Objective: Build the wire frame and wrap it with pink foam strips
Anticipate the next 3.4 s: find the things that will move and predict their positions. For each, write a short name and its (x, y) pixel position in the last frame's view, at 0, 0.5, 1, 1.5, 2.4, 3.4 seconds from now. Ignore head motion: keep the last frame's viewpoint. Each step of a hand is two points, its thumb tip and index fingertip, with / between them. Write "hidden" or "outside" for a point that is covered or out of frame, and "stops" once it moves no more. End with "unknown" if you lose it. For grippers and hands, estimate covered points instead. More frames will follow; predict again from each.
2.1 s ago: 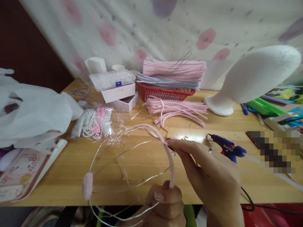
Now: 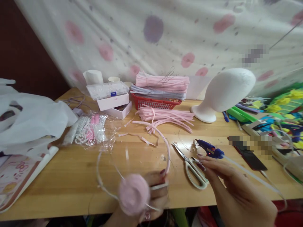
wire frame with pink trim: (134, 169) (157, 189) (168, 198) (178, 201) (211, 203) (181, 195)
small white tape piece: (196, 160) (185, 159) (192, 159) (182, 162) (178, 161) (181, 156)
left hand: (164, 172)/(161, 187) (167, 175)/(171, 187) (181, 190)/(188, 211) (177, 185)/(183, 205) (177, 179)/(177, 197) (174, 176)/(179, 192)
right hand: (203, 168)/(203, 166) (194, 161)/(193, 167) (199, 159)/(198, 169) (195, 167)/(188, 169) (192, 169)/(184, 168) (187, 156)/(194, 164)

